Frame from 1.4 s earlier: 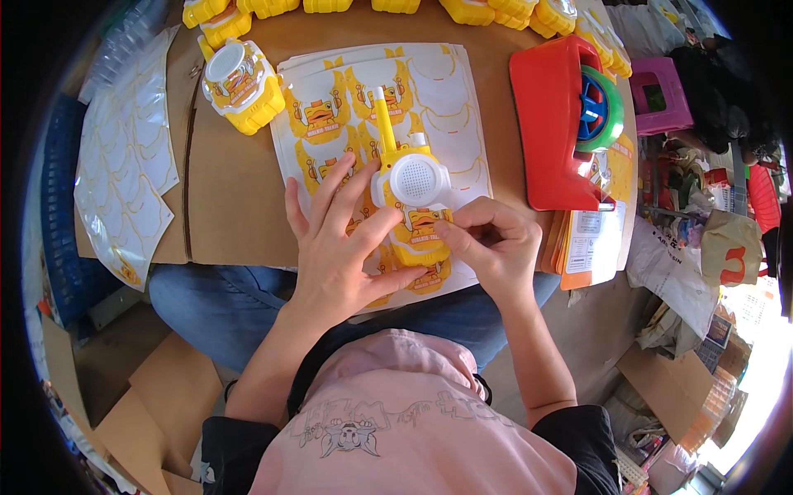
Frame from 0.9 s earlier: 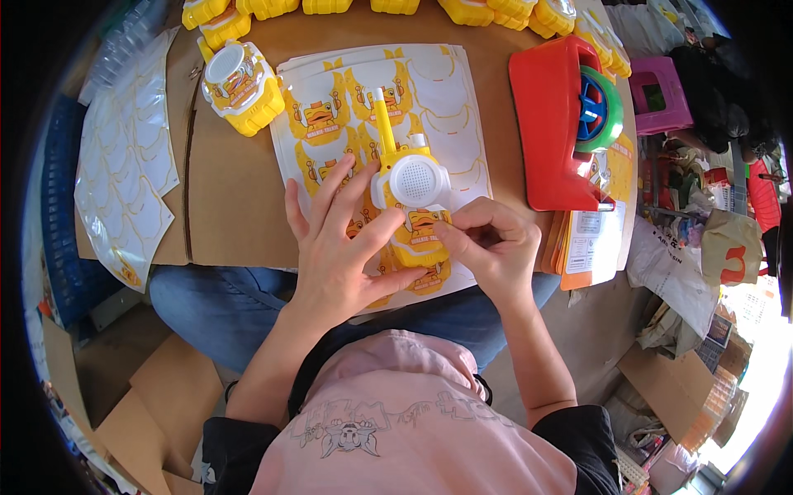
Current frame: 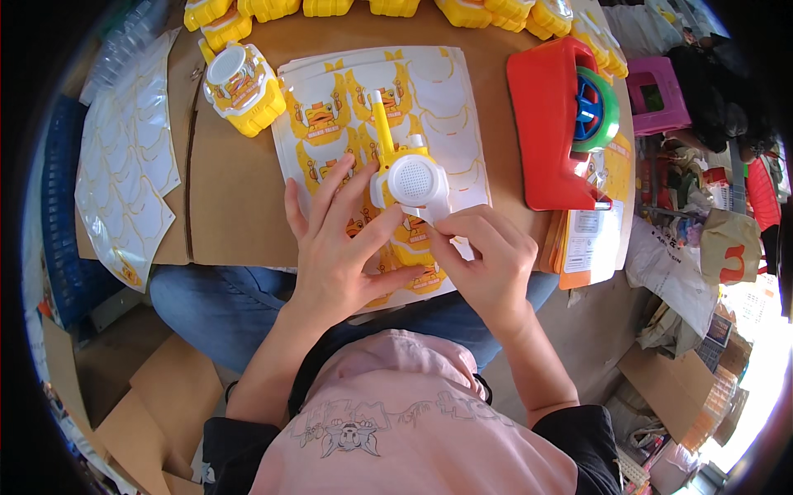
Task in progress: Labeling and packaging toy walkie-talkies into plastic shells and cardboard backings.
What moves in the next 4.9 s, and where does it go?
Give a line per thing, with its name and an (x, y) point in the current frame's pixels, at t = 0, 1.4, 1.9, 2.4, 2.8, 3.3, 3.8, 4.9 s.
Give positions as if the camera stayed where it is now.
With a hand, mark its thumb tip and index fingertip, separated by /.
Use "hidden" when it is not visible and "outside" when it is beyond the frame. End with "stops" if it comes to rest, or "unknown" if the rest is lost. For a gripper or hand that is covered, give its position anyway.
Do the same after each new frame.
yellow toy walkie-talkie: (413, 204) (414, 205) (413, 202) (412, 204) (415, 202) (413, 200) (403, 201) (209, 95)
mostly used sticker sheet: (124, 186) (124, 186) (124, 186) (124, 186) (124, 186) (124, 186) (124, 186) (129, 158)
left hand: (416, 271)/(402, 213) (419, 266)/(394, 203) (416, 266)/(384, 184) (413, 263)/(382, 189) (408, 265)/(382, 220) (413, 261)/(396, 209) (335, 238)/(266, 160) (108, 157)/(114, 132)
right hand: (438, 229)/(448, 230) (436, 197)/(441, 168) (443, 171)/(443, 170) (442, 218)/(443, 179) (439, 234)/(447, 180) (441, 217)/(443, 164) (392, 237)/(402, 161) (409, 183)/(419, 129)

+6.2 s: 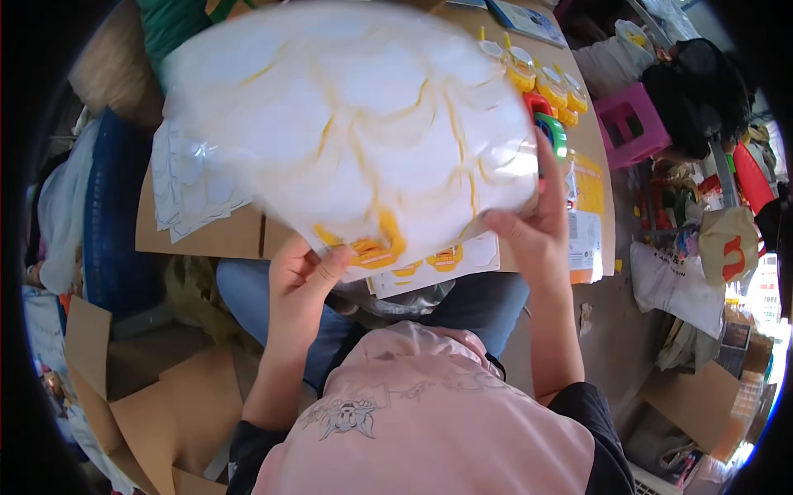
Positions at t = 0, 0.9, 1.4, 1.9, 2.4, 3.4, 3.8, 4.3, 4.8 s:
yellow toy walkie-talkie: (298, 134) (298, 134) (298, 134) (312, 123) (434, 128) (285, 199) (279, 197) (370, 190) (394, 199)
yellow toy walkie-talkie: (317, 144) (317, 144) (317, 144) (315, 144) (434, 153) (427, 125) (426, 127) (442, 155) (471, 189)
mostly used sticker sheet: (359, 136) (424, 174) (405, 163) stops
stack of clear plastic shells: (203, 76) (203, 76) (209, 78) (161, 100) (300, 179) stops
clear plastic shell: hidden hidden hidden hidden hidden (308, 174) (312, 161) (400, 160) (422, 184)
yellow printed backing card: (585, 220) (585, 220) (585, 220) (585, 220) (585, 220) (585, 220) (585, 220) (585, 220) (565, 216)
left hand: (342, 251)/(344, 220) (223, 182)/(227, 169) (199, 118)/(190, 89) (154, 172)/(144, 154) (322, 284)/(304, 266) (261, 209)/(256, 188) (276, 200)/(252, 165) (370, 202)/(324, 148) (375, 200)/(356, 149)
right hand: (486, 218)/(529, 133) (433, 215)/(438, 178) (329, 211)/(302, 149) (342, 162)/(312, 122) (442, 167)/(440, 125) (326, 212)/(317, 153) (427, 149)/(435, 103) (464, 164)/(479, 120) (565, 210)/(614, 201)

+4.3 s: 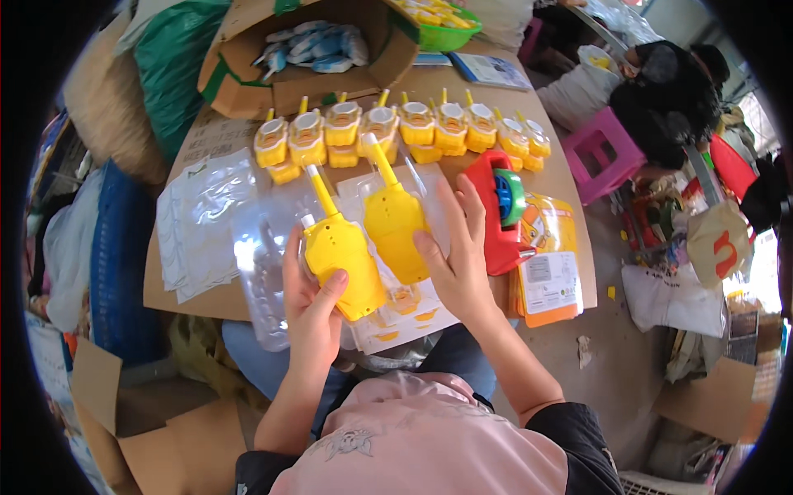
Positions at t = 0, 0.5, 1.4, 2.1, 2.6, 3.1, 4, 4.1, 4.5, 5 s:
yellow toy walkie-talkie: (343, 265) (360, 269) (362, 318) (357, 306) (345, 321) hidden hidden hidden hidden hidden
yellow toy walkie-talkie: (398, 231) (430, 255) (427, 352) (417, 334) (408, 344) hidden hidden hidden hidden hidden
clear plastic shell: (369, 235) (392, 252) (398, 321) (386, 316) (375, 349) hidden hidden hidden hidden hidden
yellow printed backing card: (549, 257) (543, 258) (521, 145) (467, 181) (435, 211) (390, 189) (407, 224) (409, 228) (362, 210) (358, 202)
left hand: (346, 274)/(306, 227) (350, 271)/(333, 226) (347, 324)/(362, 263) (342, 319)/(355, 254) (341, 292)/(343, 243) (334, 213)/(340, 191) (341, 234)/(333, 186) (333, 219)/(335, 187) (286, 193)/(296, 181) (300, 198)/(302, 184)
right hand: (426, 232)/(435, 191) (540, 253)/(589, 234) (562, 178)/(559, 161) (521, 213)/(519, 189) (520, 144)/(508, 111) (511, 178)/(488, 166) (461, 276)/(467, 195) (463, 282)/(468, 198) (527, 239)/(530, 235) (528, 263)/(523, 265)

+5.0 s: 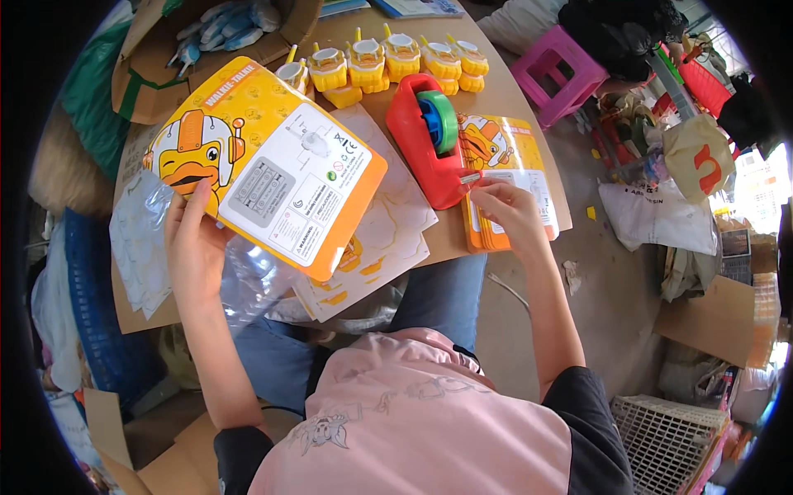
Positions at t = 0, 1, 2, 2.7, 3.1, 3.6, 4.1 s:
yellow printed backing card: (266, 167) (303, 144) (254, 171) (264, 182) (262, 186) (264, 217) hidden
left hand: (200, 182)/(205, 167) (253, 194)/(270, 200) (185, 224)/(192, 212) (193, 249)/(196, 228) (201, 270)/(203, 251) (170, 280)/(164, 257) (70, 262)/(72, 262)
right hand: (477, 191)/(473, 193) (279, 228)/(292, 234) (469, 174)/(471, 171) (405, 136)/(401, 94) (374, 131)/(360, 118) (334, 193)/(353, 190) (331, 175)/(322, 150)

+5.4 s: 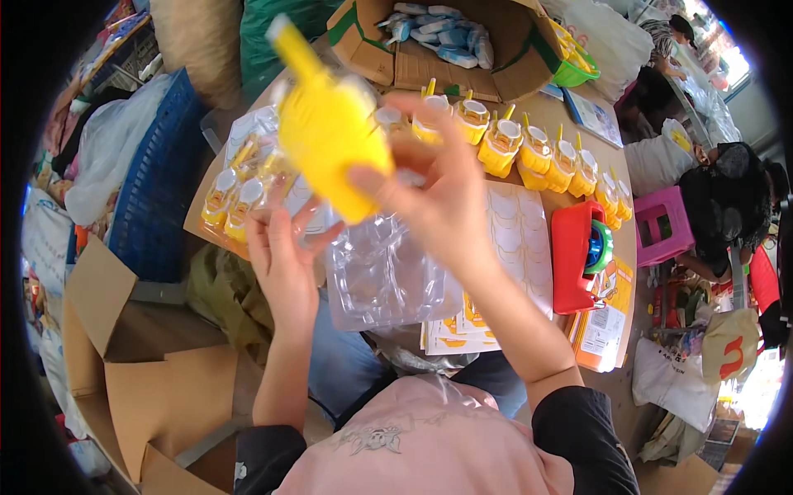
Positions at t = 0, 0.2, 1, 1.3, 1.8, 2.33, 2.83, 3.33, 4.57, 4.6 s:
yellow toy walkie-talkie: (332, 139) (316, 219) (310, 238) (386, 256) (467, 269) (486, 286) (475, 295) (460, 293) (459, 323) (464, 325)
yellow toy walkie-talkie: (389, 121) (389, 121) (386, 149) (457, 243) (531, 280) (564, 293) (546, 303) (526, 312) (514, 364) (519, 366)
clear plastic shell: (304, 198) (329, 185) (343, 211) (429, 233) (513, 274) (534, 290) (528, 297) (514, 294) (499, 353) (504, 355)
yellow printed backing card: (607, 316) (607, 316) (607, 316) (607, 316) (607, 316) (607, 316) (607, 316) (645, 297) (554, 243) (559, 244)
left hand: (277, 213)/(278, 202) (268, 222)/(270, 216) (293, 226)/(276, 193) (380, 239)/(367, 199) (494, 269)/(474, 209) (518, 294)/(492, 222) (508, 297)/(491, 237) (491, 291)/(476, 229) (487, 320)/(489, 259) (492, 320)/(495, 260)
right hand: (355, 173)/(384, 119) (347, 207)/(349, 180) (396, 107)/(392, 70) (535, 247)/(578, 193) (633, 303)/(643, 268) (558, 320)/(597, 271) (633, 298)/(682, 282) (660, 321)/(668, 321) (690, 225)/(684, 206) (690, 219)/(681, 198)

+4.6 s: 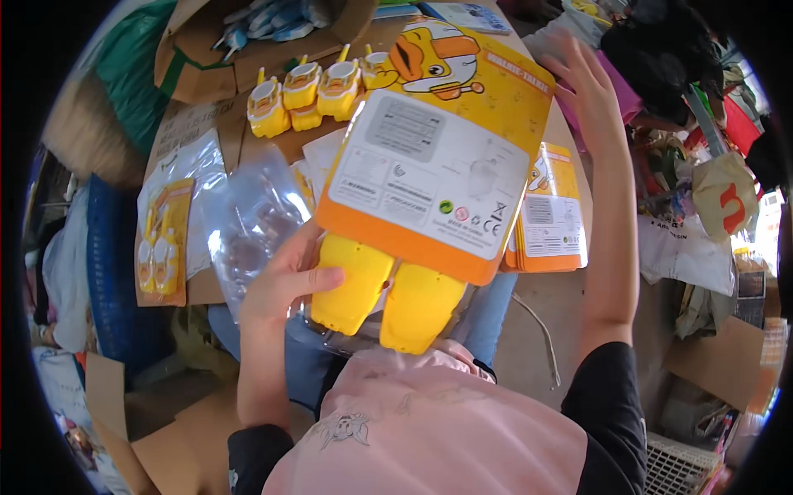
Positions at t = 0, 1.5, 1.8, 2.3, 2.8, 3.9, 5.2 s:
yellow printed backing card: (434, 152) (372, 181) (366, 159) (374, 162) (379, 158) (406, 123) (404, 122)
left hand: (336, 272)/(343, 205) (327, 218)/(319, 165) (319, 190)/(317, 167) (328, 215)/(318, 169) (336, 228)/(317, 163) (330, 193)/(333, 193) (326, 187)/(339, 183)
right hand: (575, 47)/(562, 35) (422, 214)/(423, 161) (413, 214)/(428, 163) (421, 176)/(430, 153) (428, 198)/(436, 131) (444, 141)/(470, 106) (442, 181)/(469, 107)

